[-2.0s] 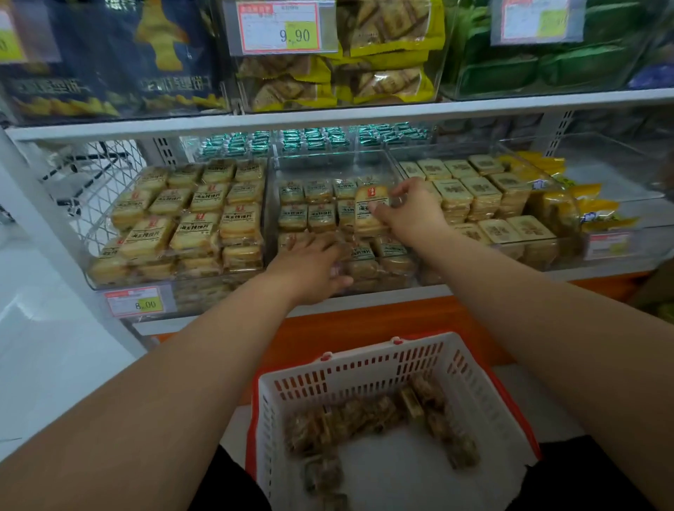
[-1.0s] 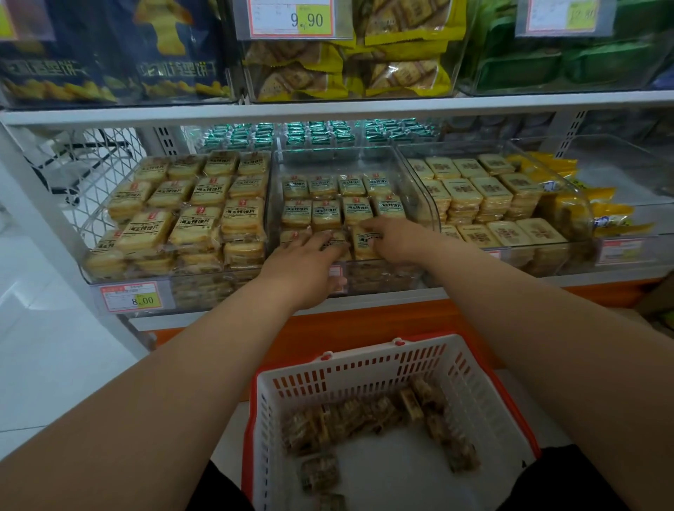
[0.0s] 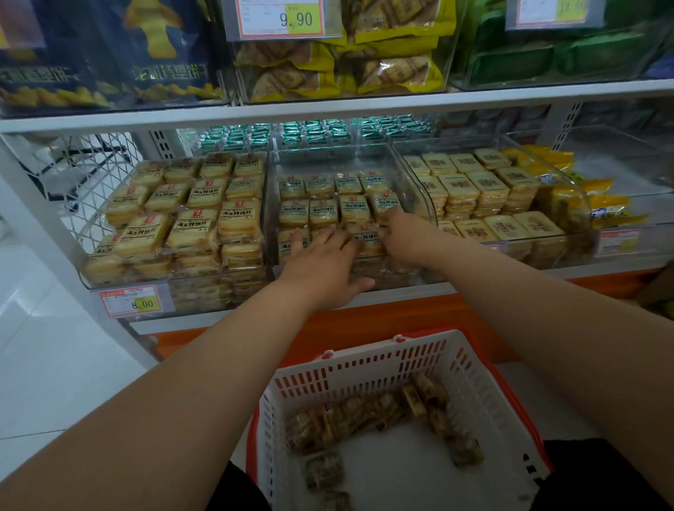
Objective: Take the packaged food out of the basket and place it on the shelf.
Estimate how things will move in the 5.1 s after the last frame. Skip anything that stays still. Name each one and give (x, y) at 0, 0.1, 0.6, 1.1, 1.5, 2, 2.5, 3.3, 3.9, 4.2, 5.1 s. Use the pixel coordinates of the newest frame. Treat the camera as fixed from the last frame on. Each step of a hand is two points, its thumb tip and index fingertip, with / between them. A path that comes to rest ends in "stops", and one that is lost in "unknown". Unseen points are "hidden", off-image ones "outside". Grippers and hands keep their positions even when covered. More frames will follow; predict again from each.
wrapped cracker pack: (439, 421) (439, 421) (439, 421) (430, 429) (424, 435) (409, 345) (403, 278) (395, 229) (398, 234) stops
wrapped cracker pack: (464, 449) (464, 449) (464, 449) (464, 449) (464, 449) (464, 449) (464, 449) (464, 449) (464, 449) (464, 449) (431, 424)
left hand: (374, 274)/(362, 234) (377, 274)/(362, 233) (395, 361)/(406, 336) (408, 403)/(416, 382) (390, 375)/(393, 355) (389, 325)/(398, 323) (392, 272)/(383, 244) (382, 244)/(376, 226) (402, 267)/(389, 234) (403, 273)/(389, 230) (380, 410)/(377, 380)
right hand: (385, 232)/(387, 215) (393, 232)/(392, 211) (441, 322)/(440, 316) (420, 417)/(425, 397) (418, 431)/(419, 427) (418, 367)/(397, 328) (400, 302)/(389, 263) (410, 227)/(396, 216) (427, 248)/(395, 237) (432, 252)/(404, 229) (460, 459)/(441, 432)

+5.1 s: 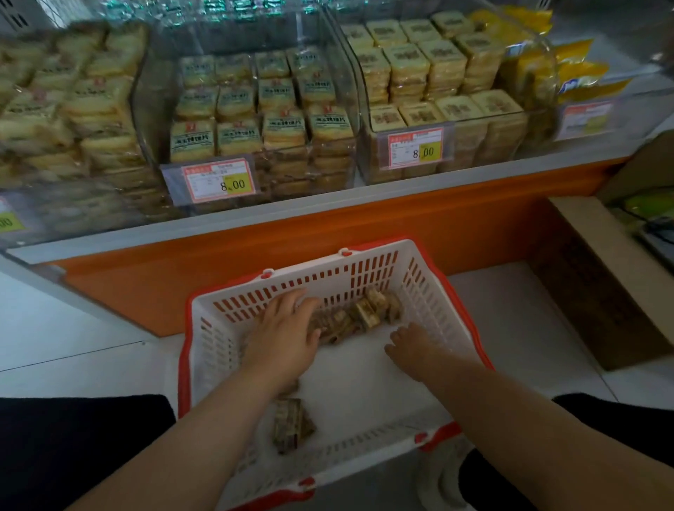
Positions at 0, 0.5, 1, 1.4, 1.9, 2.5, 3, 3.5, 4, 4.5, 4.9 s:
wrapped cracker pack: (372, 334) (343, 318) (268, 253) (247, 103) (192, 46) (193, 53) stops
wrapped cracker pack: (366, 313) (366, 313) (366, 313) (366, 313) (366, 313) (366, 313) (366, 313) (366, 313) (363, 313) (362, 324) (319, 277)
left hand: (320, 324)/(319, 296) (308, 278)/(318, 281) (269, 210)/(270, 225) (165, 65)/(159, 43) (147, 96)/(133, 64) (142, 80)/(128, 49) (271, 248)/(275, 248) (297, 340)/(307, 305) (313, 336)/(314, 317) (302, 345)/(304, 342) (299, 251)/(301, 265)
right hand: (409, 362)/(393, 340) (352, 289)/(345, 303) (275, 243)/(288, 221) (254, 109)/(274, 98) (187, 32)/(197, 29) (188, 65)/(221, 55) (284, 197)/(284, 192) (363, 320)/(372, 330) (363, 312)/(363, 323) (375, 319)/(353, 335) (332, 276)/(298, 299)

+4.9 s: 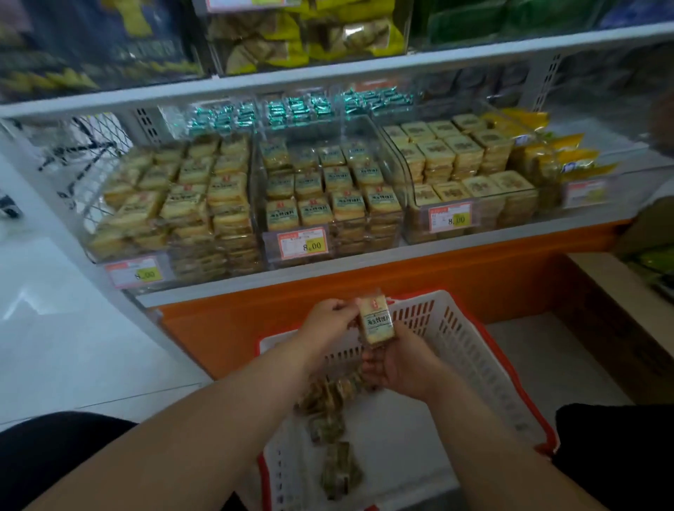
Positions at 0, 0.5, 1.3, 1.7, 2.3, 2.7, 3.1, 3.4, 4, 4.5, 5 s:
wrapped cracker pack: (375, 319) (340, 249) (308, 153) stops
wrapped cracker pack: hidden hidden hidden hidden (375, 349) (389, 352) (397, 354) (400, 356) (382, 342) (351, 212) (323, 148)
left hand: (360, 297)/(359, 309) (332, 213)/(333, 236) (275, 180)/(265, 167) (275, 181)/(268, 172) (337, 241)/(335, 230) (354, 367)/(354, 363) (351, 389)/(352, 386) (344, 385)/(344, 379) (378, 352)/(367, 324) (355, 211)/(343, 184) (332, 168)/(325, 154)
right hand: (385, 320)/(357, 338) (325, 285)/(343, 206) (308, 171)/(305, 140) (294, 167)/(302, 138) (349, 200)/(355, 178) (393, 332)/(392, 326) (396, 348)/(400, 349) (388, 363)/(392, 362) (392, 358)/(385, 347) (341, 267)/(358, 194) (336, 178)/(337, 146)

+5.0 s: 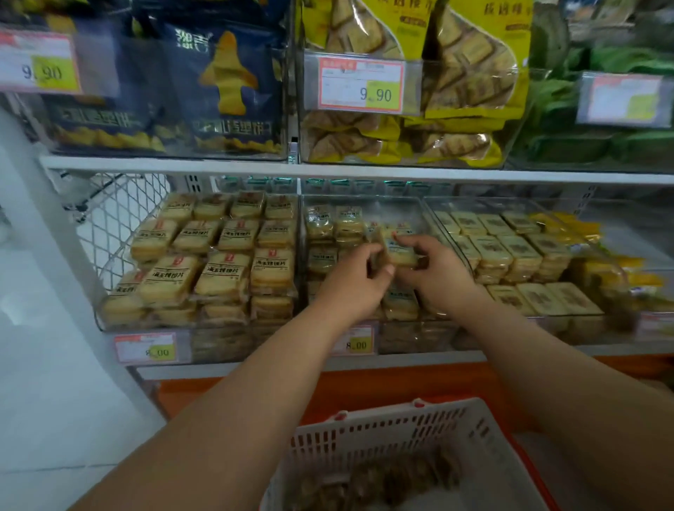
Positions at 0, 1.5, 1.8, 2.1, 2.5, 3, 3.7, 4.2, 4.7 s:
wrapped cracker pack: (395, 245) (383, 224) stops
left hand: (393, 262)/(383, 241) (353, 237)/(344, 210) (354, 232)/(344, 218) (347, 244)/(332, 209) (324, 226)/(336, 208) (337, 244)/(347, 210) (394, 366)/(401, 353) (383, 506)/(391, 502) (355, 500)/(361, 486)
right hand: (391, 268)/(395, 232) (369, 237)/(392, 225) (372, 233)/(391, 224) (372, 231)/(386, 218) (368, 231)/(362, 220) (365, 237)/(372, 210) (442, 341)/(438, 335) (415, 506)/(417, 510) outside

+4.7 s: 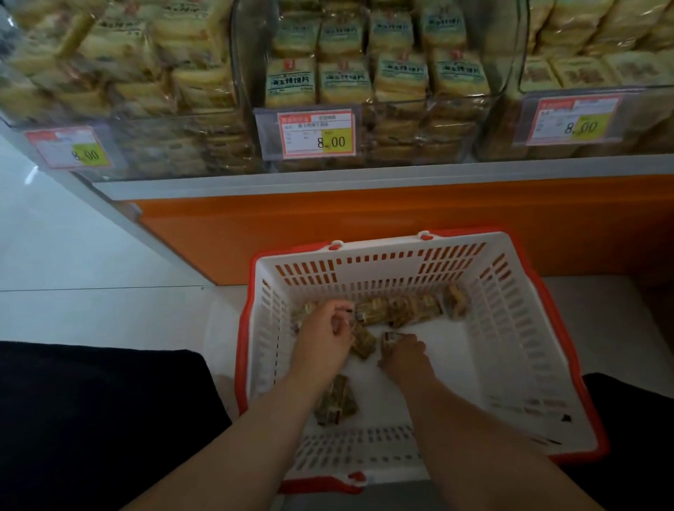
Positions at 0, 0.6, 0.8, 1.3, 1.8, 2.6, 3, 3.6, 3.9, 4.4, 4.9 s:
wrapped cracker pack: (393, 343) (397, 314) (402, 266) outside outside outside outside outside stops
left hand: (346, 317)/(352, 306) (379, 288)/(375, 276) (377, 236)/(370, 208) (460, 43)/outside outside (431, 6)/outside outside outside outside outside (434, 41)/outside
right hand: (378, 354)/(407, 339) (416, 297)/(378, 297) (428, 247)/(379, 254) outside/(438, 11) outside outside outside outside outside outside outside

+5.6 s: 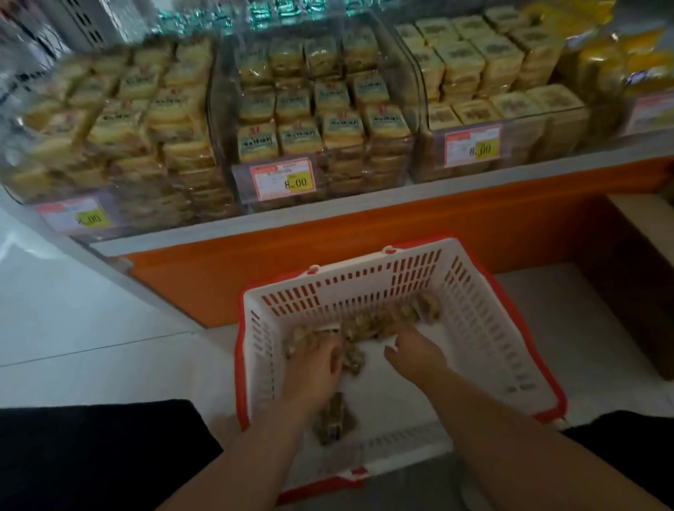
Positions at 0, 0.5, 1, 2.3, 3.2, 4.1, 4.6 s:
wrapped cracker pack: (353, 359) (335, 342) (355, 311) (248, 77) (252, 92) (251, 86) (251, 86)
left hand: (339, 351)/(343, 344) (321, 348)/(320, 339) (349, 309)/(346, 305) (220, 120)/(198, 69) (229, 107)/(216, 73) (330, 329)/(331, 330) (324, 303)/(326, 303)
right hand: (385, 343)/(391, 323) (334, 349)/(345, 344) (365, 307)/(346, 310) (247, 105)/(252, 44) (265, 112)/(281, 42) (356, 330)/(346, 307) (365, 315)/(364, 318)

